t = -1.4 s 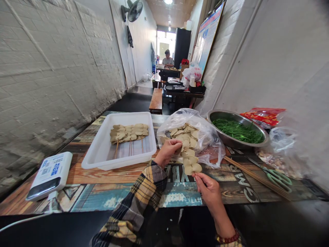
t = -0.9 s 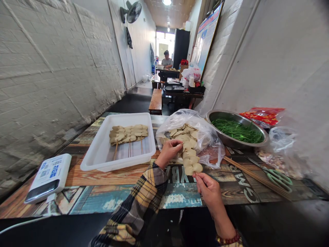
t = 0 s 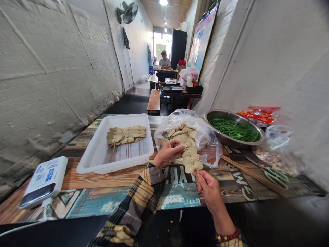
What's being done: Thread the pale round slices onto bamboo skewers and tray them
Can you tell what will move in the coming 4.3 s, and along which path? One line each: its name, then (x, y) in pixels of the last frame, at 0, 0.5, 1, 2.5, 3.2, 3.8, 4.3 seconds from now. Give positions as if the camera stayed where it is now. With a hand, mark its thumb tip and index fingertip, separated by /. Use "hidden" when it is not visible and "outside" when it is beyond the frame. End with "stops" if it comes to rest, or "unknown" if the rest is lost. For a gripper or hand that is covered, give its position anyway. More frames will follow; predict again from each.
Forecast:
bamboo skewer loaded with pale slices: (190, 158) (189, 159) (189, 159) (187, 160) (189, 153) (188, 153) (186, 153)
left hand: (185, 146)/(182, 147) (185, 148)/(181, 146) (185, 147)/(183, 147) (186, 147)/(182, 154) (179, 138)/(189, 141) (187, 146)/(186, 146) (182, 142)/(183, 144)
right hand: (197, 174)/(193, 177) (197, 175)/(193, 178) (196, 175)/(192, 179) (194, 176)/(190, 180) (195, 172)/(190, 174) (191, 169)/(187, 172) (191, 170)/(187, 173)

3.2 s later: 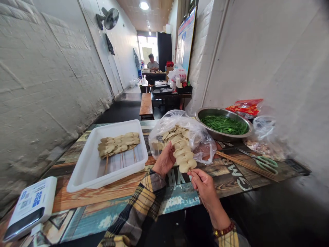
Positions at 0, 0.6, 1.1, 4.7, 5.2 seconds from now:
bamboo skewer loaded with pale slices: (184, 155) (183, 155) (181, 155) (121, 147) (121, 146)
left hand: (172, 141)/(182, 143) (181, 149)/(180, 148) (176, 145)/(177, 146) unknown
right hand: (192, 172)/(187, 175) (187, 170)/(184, 173) (188, 171)/(184, 174) (122, 166)/(121, 167) (117, 161)/(120, 161)

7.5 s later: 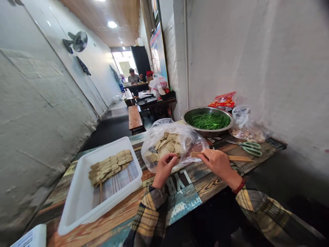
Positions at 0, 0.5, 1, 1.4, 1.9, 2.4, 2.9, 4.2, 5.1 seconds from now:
bundle of bamboo skewers: (222, 156) (210, 159) (244, 156) (239, 156) stops
single bamboo skewer: hidden hidden hidden (212, 147) (194, 142) (192, 172) (193, 175) (187, 160) (185, 163)
left hand: (177, 157)/(177, 156) (179, 161)/(179, 165) (156, 153)/(155, 156) (161, 153)/(159, 155) (169, 154)/(168, 156) (160, 164)/(161, 164) (163, 168)/(162, 168) (163, 154)/(165, 151) (164, 153)/(163, 153)
right hand: (200, 155)/(204, 158) (190, 160)/(194, 163) (220, 149)/(221, 149) (213, 151)/(209, 147) (194, 140)/(188, 140) (183, 163)/(178, 163) (183, 163)/(178, 164) (172, 149)/(173, 153) (174, 151)/(169, 148)

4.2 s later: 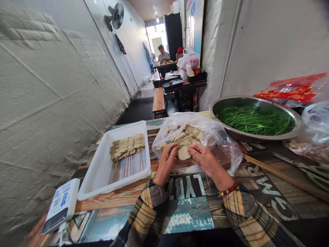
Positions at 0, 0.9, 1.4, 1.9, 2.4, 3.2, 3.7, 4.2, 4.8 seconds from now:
single bamboo skewer: (204, 168) (201, 170) (201, 200) (203, 204) (203, 205) (204, 202) (204, 201) (203, 201) (202, 196)
pale round slice: (184, 153) (178, 150) (179, 154) (179, 156) (179, 156) (180, 155) (181, 155) stops
left hand: (176, 149)/(178, 146) (176, 150)/(176, 148) (177, 153)/(178, 150) (179, 154)/(179, 153) (181, 156)/(180, 153) (181, 157)/(181, 154) (182, 158)/(182, 154) (183, 159)/(183, 155) (180, 156)/(181, 157)
right hand: (187, 149)/(188, 153) (189, 151)/(183, 145) (190, 178)/(184, 170) (192, 179)/(185, 173) (192, 179)/(185, 169) (194, 177)/(186, 168) (193, 177)/(187, 168) (192, 175)/(186, 166) (191, 174)/(187, 167)

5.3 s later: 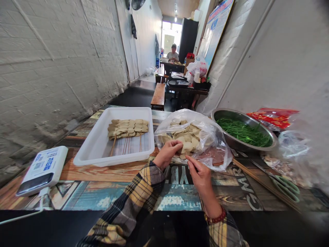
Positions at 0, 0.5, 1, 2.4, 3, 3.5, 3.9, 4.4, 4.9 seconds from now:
single bamboo skewer: (196, 183) (196, 182) (196, 183) (195, 181) (195, 184) (196, 181) (204, 180) (202, 189) (202, 189)
pale round slice: (187, 147) (187, 147) (188, 147) (187, 152) (185, 153) (187, 153) (196, 156) (192, 165) (193, 165)
left hand: (186, 145)/(183, 149) (186, 144)/(183, 150) (187, 146)/(185, 150) (188, 146)/(184, 153) (187, 145)/(183, 151) (191, 150)/(186, 157) (183, 144)/(183, 148) (184, 156)/(183, 153) (181, 153)/(184, 151)
right hand: (189, 162)/(185, 157) (190, 163)/(185, 156) (191, 162)/(186, 156) (189, 158)/(185, 158) (188, 163)/(184, 162) (189, 158)/(185, 159) (199, 159)/(195, 161) (195, 170)/(192, 172) (197, 170)/(192, 170)

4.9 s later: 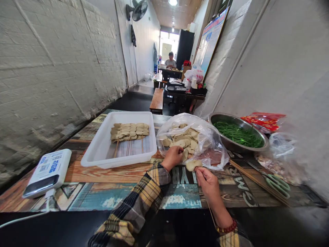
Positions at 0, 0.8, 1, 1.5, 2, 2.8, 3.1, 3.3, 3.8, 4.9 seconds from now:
pale round slice: (185, 154) (184, 148) (184, 148) (184, 147) (185, 147) (187, 150) stops
left hand: (181, 155)/(184, 153) (186, 151)/(184, 144) (185, 151)/(184, 145) (185, 149)/(184, 144) (185, 151)/(187, 146) (189, 151)/(187, 146) (188, 148)/(186, 146) (188, 149)/(186, 147) (188, 148)/(183, 153) (189, 149)/(185, 154)

